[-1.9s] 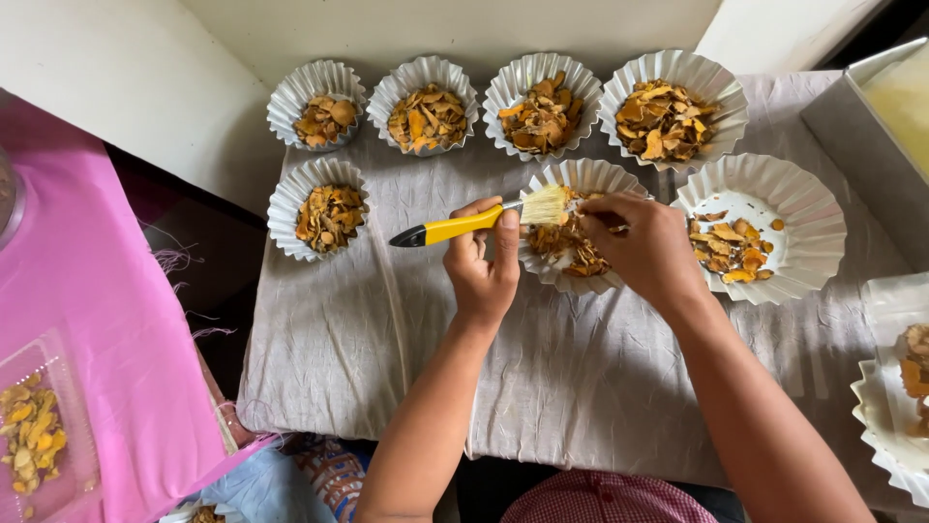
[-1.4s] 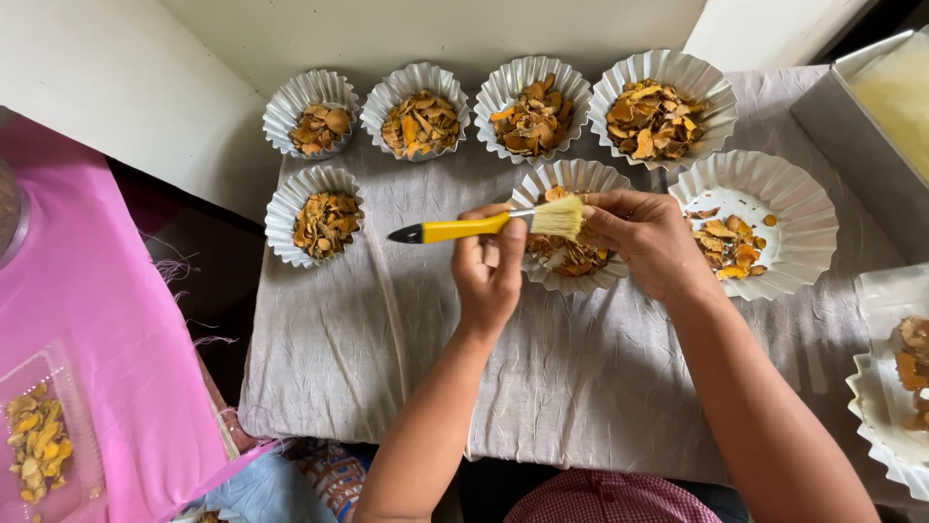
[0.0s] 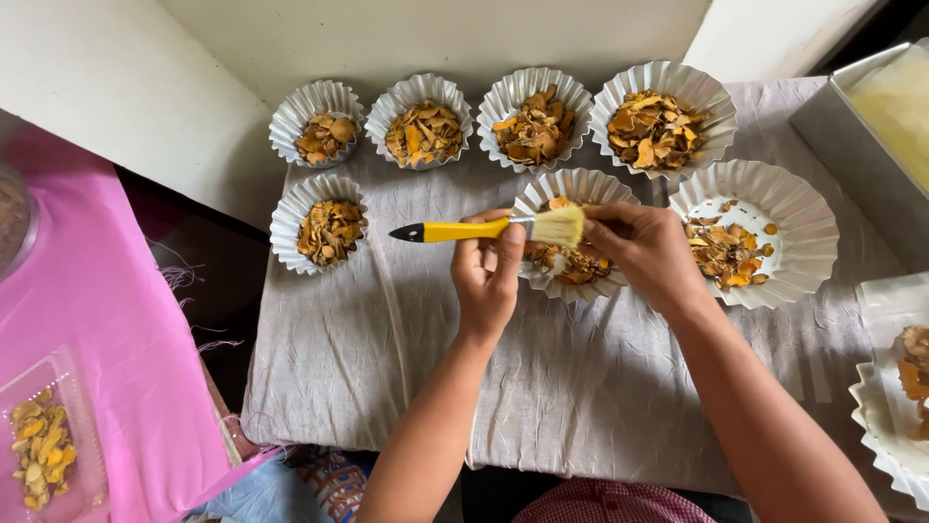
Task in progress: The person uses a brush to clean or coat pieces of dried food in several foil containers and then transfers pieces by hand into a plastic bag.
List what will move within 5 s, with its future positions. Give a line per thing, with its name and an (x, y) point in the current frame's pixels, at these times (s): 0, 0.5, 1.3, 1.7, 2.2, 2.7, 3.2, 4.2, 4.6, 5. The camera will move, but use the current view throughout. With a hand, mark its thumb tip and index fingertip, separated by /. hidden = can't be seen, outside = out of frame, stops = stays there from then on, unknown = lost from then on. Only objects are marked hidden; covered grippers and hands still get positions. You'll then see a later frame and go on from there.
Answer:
yellow-handled brush: (488, 228) (483, 226) (459, 222) (467, 224) (505, 236) (493, 231) (489, 229) (485, 226) (498, 225) (478, 219)
left hand: (519, 228)/(513, 213) (513, 230)/(507, 215) (492, 220)/(480, 204) (500, 222)/(489, 206) (534, 235)/(526, 221) (524, 233)/(517, 218) (522, 228)/(512, 210) (516, 231)/(512, 216) (525, 227)/(515, 212) (506, 220)/(491, 207)
right hand: (582, 230)/(576, 218) (673, 220)/(665, 201) (581, 260)/(577, 243) (587, 240)/(585, 234) (609, 220)/(603, 216) (708, 236)/(715, 222) (590, 264)/(599, 260) (711, 229)/(703, 212) (610, 239)/(615, 230) (552, 252)/(552, 234)

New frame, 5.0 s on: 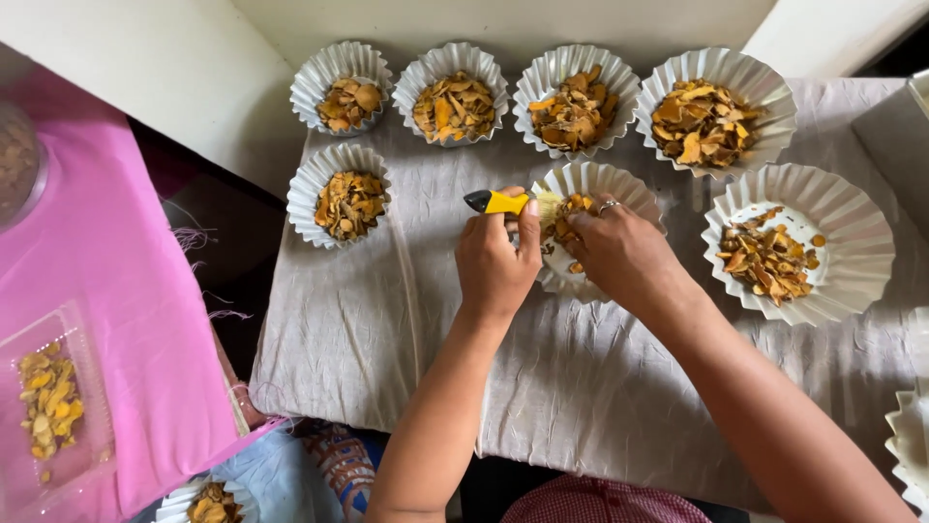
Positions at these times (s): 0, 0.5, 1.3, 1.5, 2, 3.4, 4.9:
yellow-handled brush: (508, 203) (475, 199) (471, 204) (477, 203) (467, 203) (493, 206) (489, 204)
left hand: (537, 207)/(522, 192) (509, 199)/(500, 186) (502, 204)/(494, 191) (507, 205)/(500, 192) (504, 201)/(494, 185) (523, 210)/(515, 193) (522, 207)/(515, 195)
right hand: (577, 243)/(578, 224) (573, 228)/(571, 220) (697, 200)/(693, 193) (767, 228)/(757, 224) (562, 240)/(569, 202) (755, 249)/(738, 234) (615, 210)/(604, 194)

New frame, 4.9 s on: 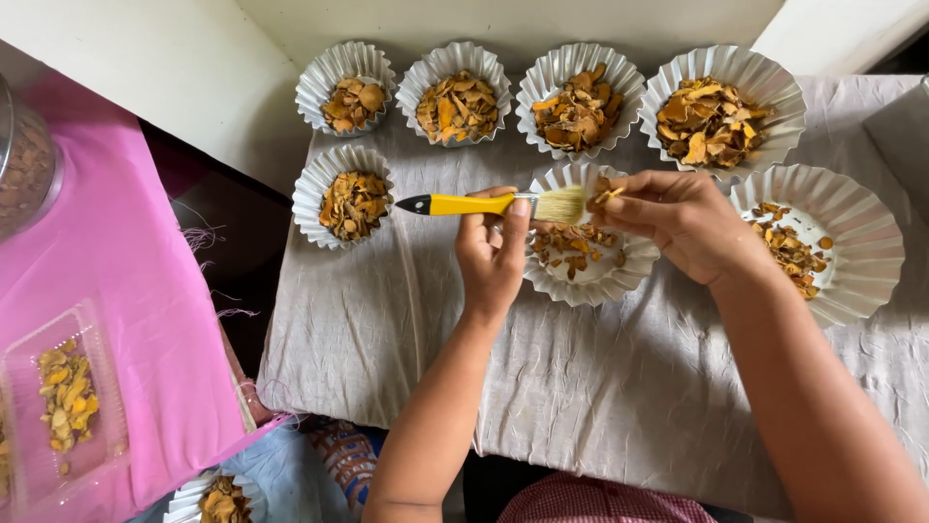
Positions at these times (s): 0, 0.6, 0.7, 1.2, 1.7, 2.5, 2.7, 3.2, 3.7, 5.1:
yellow-handled brush: (489, 205) (507, 201) (514, 202) (501, 201) (503, 199) (504, 199) (504, 198) (504, 198) (509, 202) (523, 229)
fluted foil container: (589, 234) (595, 233) (605, 234) (589, 230) (583, 231) (584, 229) (583, 230) (582, 229) (586, 229) (640, 233)
left hand: (522, 208)/(516, 195) (538, 209)/(531, 197) (544, 211)/(537, 200) (528, 207)/(515, 200) (529, 209)/(516, 203) (531, 207)/(517, 200) (531, 207)/(517, 201) (531, 207)/(518, 202) (534, 210)/(522, 204) (559, 229)/(548, 210)
right hand: (617, 210)/(606, 194) (706, 289)/(726, 243) (723, 293)/(742, 255) (675, 286)/(680, 266) (691, 258)/(688, 231) (694, 270)/(683, 255) (695, 273)/(688, 262) (658, 274)/(659, 262) (681, 297)/(673, 279) (806, 236)/(793, 219)

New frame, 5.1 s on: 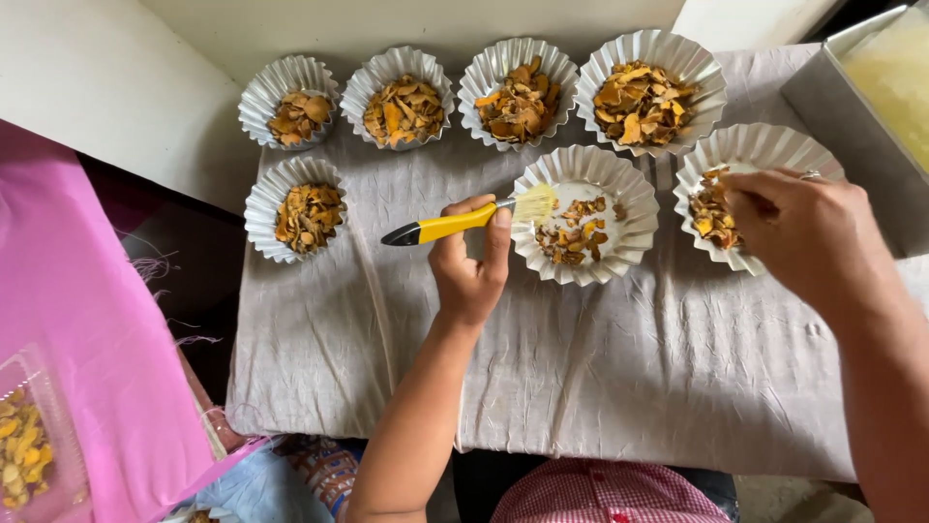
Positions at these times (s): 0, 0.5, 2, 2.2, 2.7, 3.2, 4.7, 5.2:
yellow-handled brush: (469, 221) (470, 215) (494, 211) (482, 209) (526, 216) (578, 194) (451, 193) (459, 194)
left hand: (502, 217)/(491, 199) (504, 212)/(491, 195) (525, 214)/(519, 202) (516, 214)/(508, 198) (561, 227)/(555, 216) (606, 203)/(583, 208) (482, 186)/(470, 174) (493, 187)/(481, 176)
right hand: (730, 199)/(718, 184) (570, 252)/(582, 208) (599, 215)/(600, 201) (685, 203)/(680, 180) (683, 212)/(684, 191) (627, 250)/(630, 240) (531, 236)/(537, 219) (553, 229)/(552, 221)

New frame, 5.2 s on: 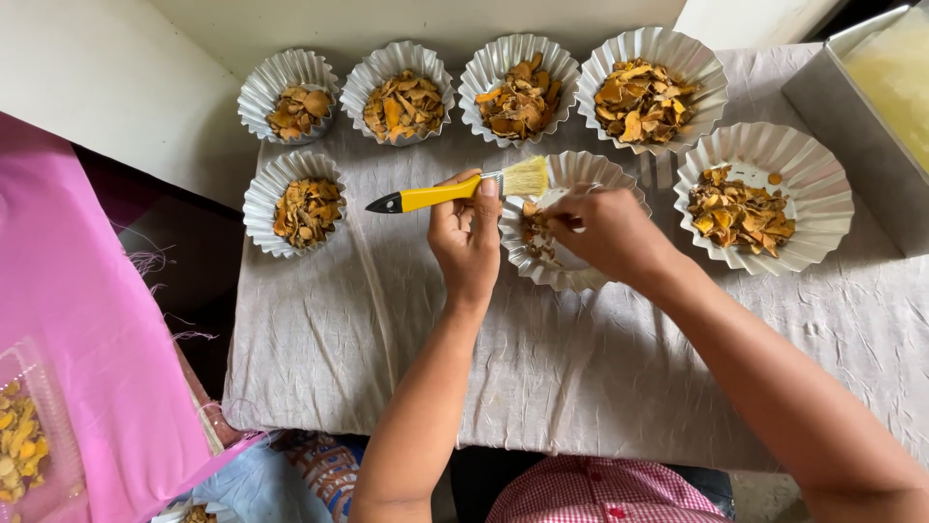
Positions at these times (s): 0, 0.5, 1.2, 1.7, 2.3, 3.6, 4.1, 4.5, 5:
yellow-handled brush: (457, 190) (470, 195) (502, 196) (476, 188) (464, 184) (464, 193) (529, 206) (533, 208) (467, 189)
left hand: (492, 184)/(480, 173) (512, 196)/(507, 183) (530, 203)/(519, 190) (506, 187)/(494, 176) (492, 183)/(480, 174) (498, 192)/(494, 181) (548, 219)/(540, 224) (550, 211)/(542, 205) (495, 185)/(488, 170)
right hand: (551, 227)/(550, 219) (589, 196)/(577, 186) (718, 194)/(724, 177) (570, 242)/(570, 226) (533, 254)/(536, 216) (596, 193)/(586, 174) (759, 189)/(757, 185) (775, 188)/(759, 177) (593, 237)/(583, 210)

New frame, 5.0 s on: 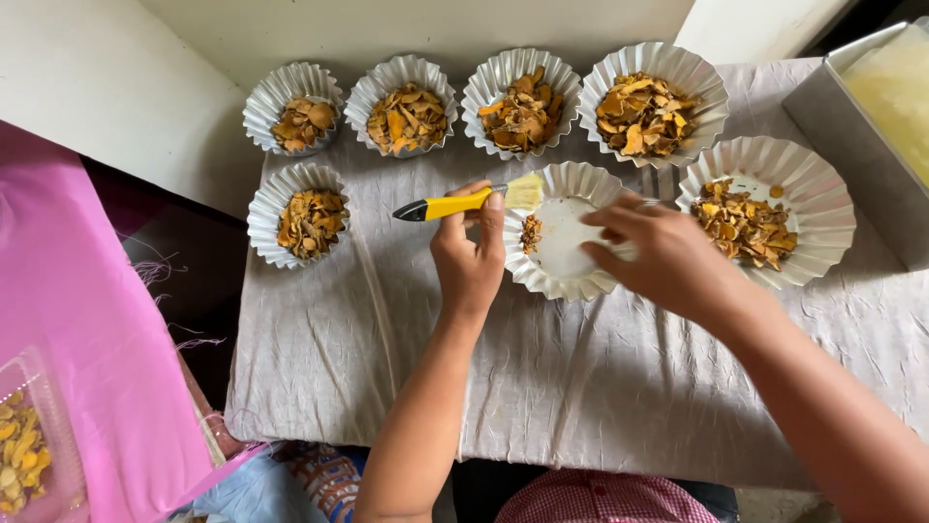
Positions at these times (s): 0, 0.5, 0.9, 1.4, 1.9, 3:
right hand: (592, 250)/(583, 223) (531, 260)/(529, 233) (521, 255)/(525, 241) (527, 249)/(531, 241) (578, 204)/(571, 195) (681, 200)/(693, 168)

